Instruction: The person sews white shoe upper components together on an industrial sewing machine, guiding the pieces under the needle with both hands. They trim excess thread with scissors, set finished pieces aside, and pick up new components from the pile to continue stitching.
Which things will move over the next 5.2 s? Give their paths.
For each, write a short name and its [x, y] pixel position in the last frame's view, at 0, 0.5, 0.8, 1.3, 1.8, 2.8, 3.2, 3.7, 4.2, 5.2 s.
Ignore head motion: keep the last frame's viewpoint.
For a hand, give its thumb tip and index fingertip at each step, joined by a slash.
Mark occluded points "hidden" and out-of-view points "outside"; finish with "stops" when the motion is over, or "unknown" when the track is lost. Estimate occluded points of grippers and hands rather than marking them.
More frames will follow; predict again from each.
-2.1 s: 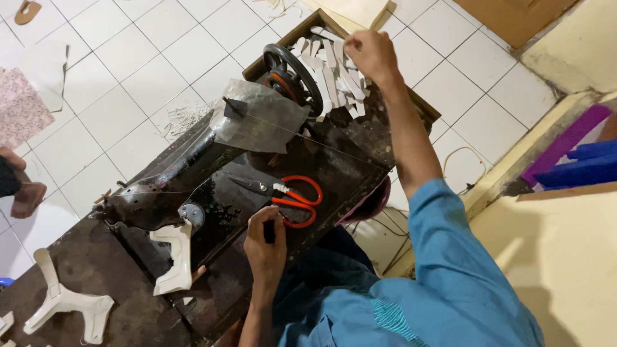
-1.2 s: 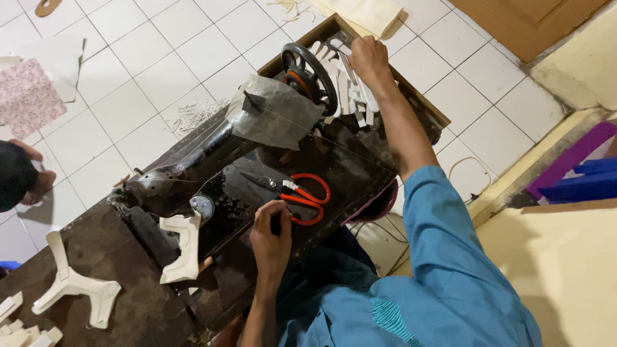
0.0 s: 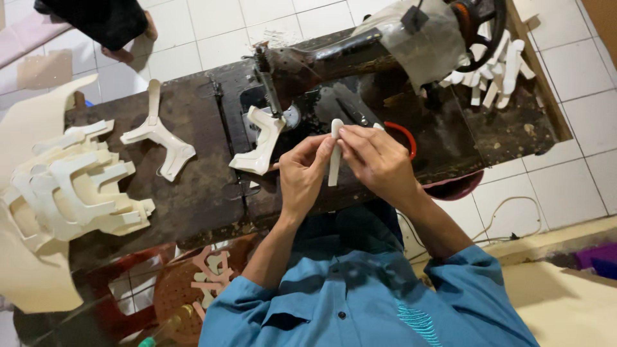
white curved shoe upper piece: [264, 141] [264, 141] [264, 141] [264, 141] [264, 141] [258, 117] [257, 116] stops
narrow white strip with rounded end: [335, 154] [312, 170] [317, 178] [289, 176] [290, 165] [290, 117] [284, 95] [284, 91] [285, 85] [279, 95]
black sewing machine handwheel: [479, 27] [479, 27] [479, 27] [479, 27] [479, 27] [479, 27] [479, 27] [479, 27] [471, 4] [463, 18]
small white backing paper: hidden hidden [311, 150] [284, 154] [335, 133] hidden hidden hidden hidden hidden
left hand: [331, 143]/[336, 136] [309, 155]/[307, 155] [314, 163]/[313, 162] [290, 160]/[284, 161] [283, 156]/[283, 155] [267, 124]/[261, 112] [262, 116]/[259, 105] [262, 113]/[261, 100] [266, 118]/[267, 93] [259, 120]/[259, 101]
right hand: [343, 144]/[344, 131] [307, 162]/[309, 149] [319, 146]/[321, 139] [300, 168]/[297, 149] [345, 126]/[349, 122] [299, 114]/[302, 109] [282, 93]/[286, 91] [280, 88]/[286, 89] outside [283, 92]/[302, 90]

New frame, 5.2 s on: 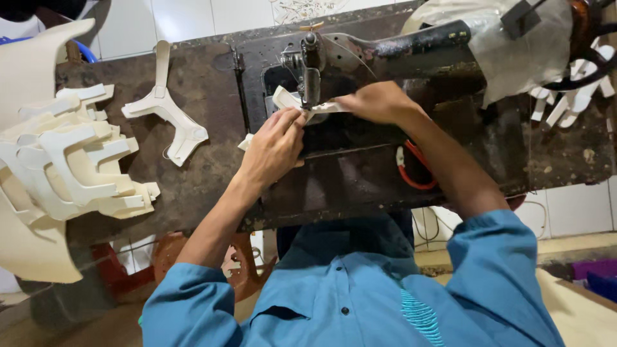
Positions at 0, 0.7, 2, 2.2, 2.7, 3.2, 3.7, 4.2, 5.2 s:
white curved shoe upper piece: [285, 104] [290, 102] [304, 145] [350, 135] [350, 139] [349, 134] [351, 137] [353, 135] [331, 121]
left hand: [301, 138]/[305, 116] [308, 128]/[312, 114] [302, 120]/[301, 109] [320, 135]/[310, 125] [318, 135]/[318, 125] [319, 126]/[316, 122] [321, 128]/[317, 124] [321, 129]/[316, 125] [313, 120]/[307, 114]
right hand: [330, 101]/[352, 98] [339, 111]/[335, 103] [341, 72]/[339, 20] [349, 69]/[338, 21] [347, 86]/[346, 73] [348, 88]/[347, 87] stops

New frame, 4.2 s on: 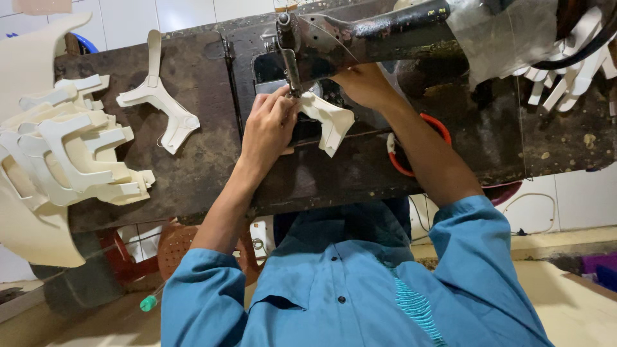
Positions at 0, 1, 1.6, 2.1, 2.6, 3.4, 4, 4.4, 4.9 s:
white curved shoe upper piece: [328, 116] [305, 101] [308, 98] [312, 99] [311, 96] [264, 66] [265, 51] [263, 41] [259, 33]
narrow white strip with rounded end: hidden hidden hidden hidden hidden [296, 126] [299, 114] [299, 107] [297, 101]
left hand: [296, 109]/[290, 105] [286, 101]/[280, 94] [285, 98]/[278, 91] [286, 99]/[282, 94] [289, 102]/[281, 97] [291, 114]/[283, 88] [296, 116]/[285, 82] [294, 114]/[287, 84] [294, 107]/[289, 81]
right hand: [326, 69]/[325, 67] [325, 70]/[323, 67] [326, 71]/[328, 72] [325, 75]/[324, 75] [325, 76]/[324, 70] [316, 119]/[309, 108] [318, 113]/[311, 105] [320, 114]/[312, 106] [321, 111]/[316, 103]

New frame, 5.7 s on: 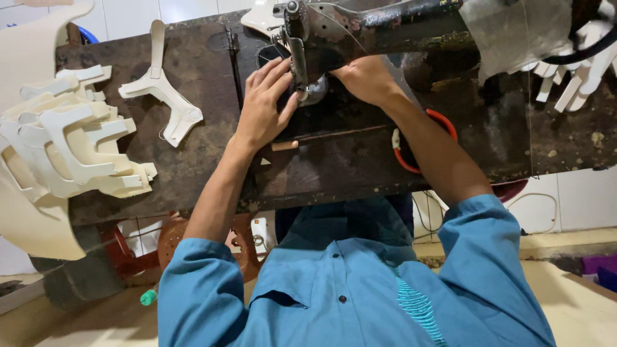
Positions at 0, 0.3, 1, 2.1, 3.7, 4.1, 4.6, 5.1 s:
black sewing machine handwheel: [590, 19] [590, 19] [590, 19] [590, 19] hidden outside [609, 120] [609, 120]
white sewing thread: hidden hidden hidden [287, 69] [286, 89] [300, 149] [336, 170] [312, 148]
left hand: [297, 96]/[295, 72] [295, 95]/[299, 69] [296, 95]/[298, 69] [288, 73]/[285, 63] [276, 96]/[283, 94] [306, 188]/[304, 187] [357, 239]/[356, 235] [257, 71]/[256, 47]
right hand: [331, 64]/[340, 71] [336, 69]/[348, 84] [333, 72]/[345, 83] [332, 69]/[329, 70] unknown

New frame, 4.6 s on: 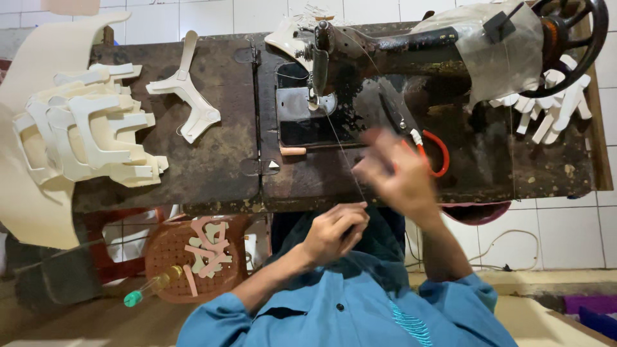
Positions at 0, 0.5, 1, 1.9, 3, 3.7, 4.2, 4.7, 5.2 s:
orange-handled scissors: [411, 137] [411, 137] [411, 137] [408, 146] [414, 149] [361, 213] [393, 178] [430, 167] [385, 173]
white sewing thread: [347, 164] [327, 144] [324, 145] [316, 160] [307, 145] [306, 143] [353, 172] [335, 163] [354, 168]
left hand: [362, 228]/[362, 223] [289, 70]/[292, 49] [292, 65]/[294, 52] [334, 187]/[335, 183] [329, 164]/[328, 160] [328, 160]/[326, 155] [345, 173]/[345, 168] [330, 166]/[330, 160] [346, 171]/[346, 164]
right hand: [384, 156]/[386, 135] [342, 164]/[334, 160] [337, 169]/[329, 163] [411, 164]/[425, 140] [432, 164]/[452, 147] [375, 220]/[352, 225] [362, 185]/[374, 173] [397, 166]/[414, 161] [364, 170]/[376, 163]

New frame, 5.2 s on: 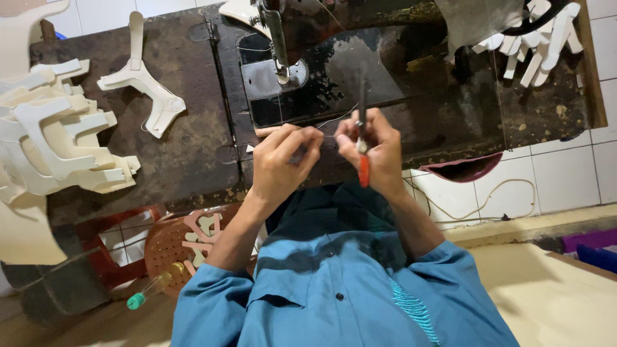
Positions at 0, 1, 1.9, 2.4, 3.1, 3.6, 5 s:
orange-handled scissors: [362, 137] [355, 167] [337, 147] [359, 144] [361, 78] [365, 69] [365, 69]
white sewing thread: [328, 136] [307, 114] [304, 92] [313, 102] [269, 102] [283, 100] [265, 59]
small white backing paper: hidden hidden hidden hidden hidden [315, 144] [306, 107]
left hand: [318, 140]/[316, 133] [301, 121]/[297, 112] [296, 101]/[294, 97] [303, 108]/[302, 102] [263, 104]/[260, 98] [272, 100]/[267, 95] [261, 70]/[259, 59]
right hand: [340, 137]/[351, 128] [341, 176]/[348, 171] [332, 164]/[334, 159] [345, 153]/[353, 155] [358, 99]/[376, 73] [315, 135]/[316, 126] [306, 100]/[309, 72]

